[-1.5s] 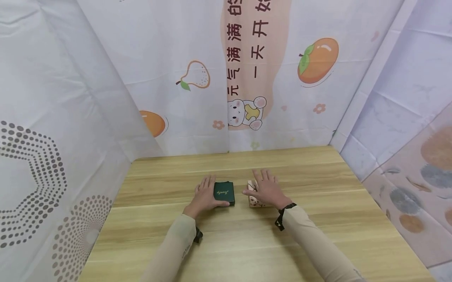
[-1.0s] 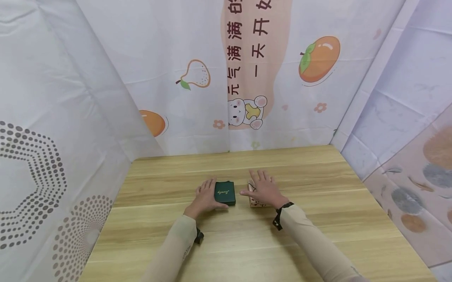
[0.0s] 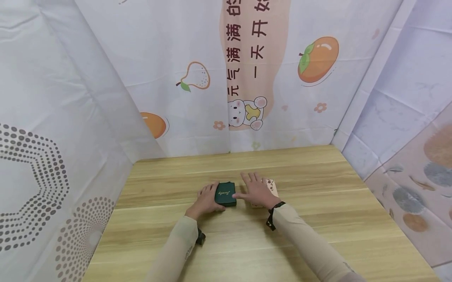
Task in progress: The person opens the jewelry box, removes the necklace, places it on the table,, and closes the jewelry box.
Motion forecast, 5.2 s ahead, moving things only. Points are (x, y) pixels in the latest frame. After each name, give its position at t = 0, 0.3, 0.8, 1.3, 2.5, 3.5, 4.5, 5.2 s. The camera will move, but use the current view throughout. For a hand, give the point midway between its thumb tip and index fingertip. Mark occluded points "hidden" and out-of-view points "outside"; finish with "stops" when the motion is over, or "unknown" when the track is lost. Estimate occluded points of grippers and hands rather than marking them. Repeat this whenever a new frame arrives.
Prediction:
right hand: (236, 185) (232, 185) (228, 185) (223, 190) (221, 198) (220, 197) (221, 195) (222, 193)

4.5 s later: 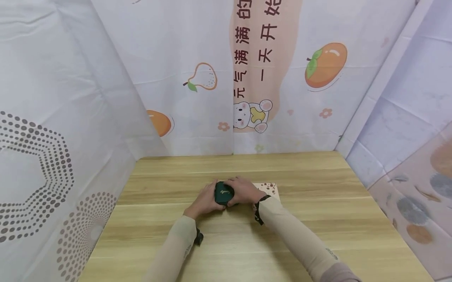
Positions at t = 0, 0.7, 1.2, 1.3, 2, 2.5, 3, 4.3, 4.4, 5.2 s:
green jewelry box lid with gold lettering: (225, 192) (225, 191) (226, 190) (227, 190) (227, 190) (226, 188) (227, 189) (228, 186) (228, 186) (232, 183)
right hand: (223, 196) (224, 194) (224, 194) (225, 194) (226, 194) (224, 192) (224, 192) (225, 189) (225, 189) (228, 187)

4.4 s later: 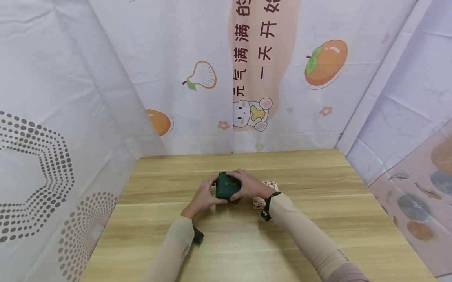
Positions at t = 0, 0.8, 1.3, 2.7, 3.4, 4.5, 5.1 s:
green jewelry box lid with gold lettering: (228, 185) (232, 182) (234, 182) (236, 204) (230, 227) (228, 242) (229, 243)
jewelry box base with black lining: (227, 199) (225, 195) stops
right hand: (226, 187) (229, 185) (231, 185) (232, 209) (226, 233) (224, 248) (222, 248)

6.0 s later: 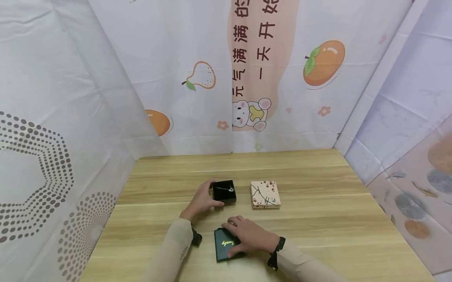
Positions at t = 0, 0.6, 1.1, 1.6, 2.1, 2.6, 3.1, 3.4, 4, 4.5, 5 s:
right hand: (222, 244) (222, 234) (224, 216) (226, 200) (226, 192) (226, 186) (227, 189) (227, 191) (227, 191) (226, 193) (226, 197)

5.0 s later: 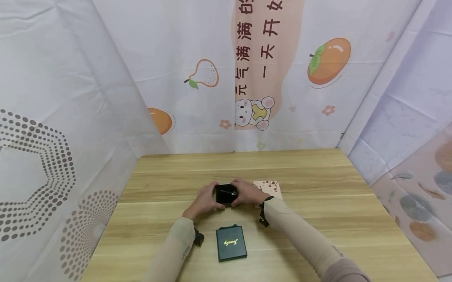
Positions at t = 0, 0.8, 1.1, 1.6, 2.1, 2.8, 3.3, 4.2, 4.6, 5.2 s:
right hand: (229, 196) (229, 196) (229, 196) (229, 196) (228, 195) (228, 194) (228, 195) (224, 191) (226, 189) (225, 183)

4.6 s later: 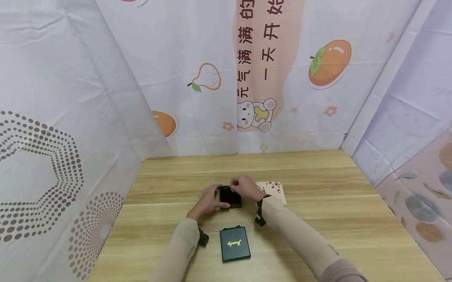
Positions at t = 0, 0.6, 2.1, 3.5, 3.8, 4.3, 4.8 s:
right hand: (229, 190) (228, 184) (229, 183) (229, 184) (229, 183) stops

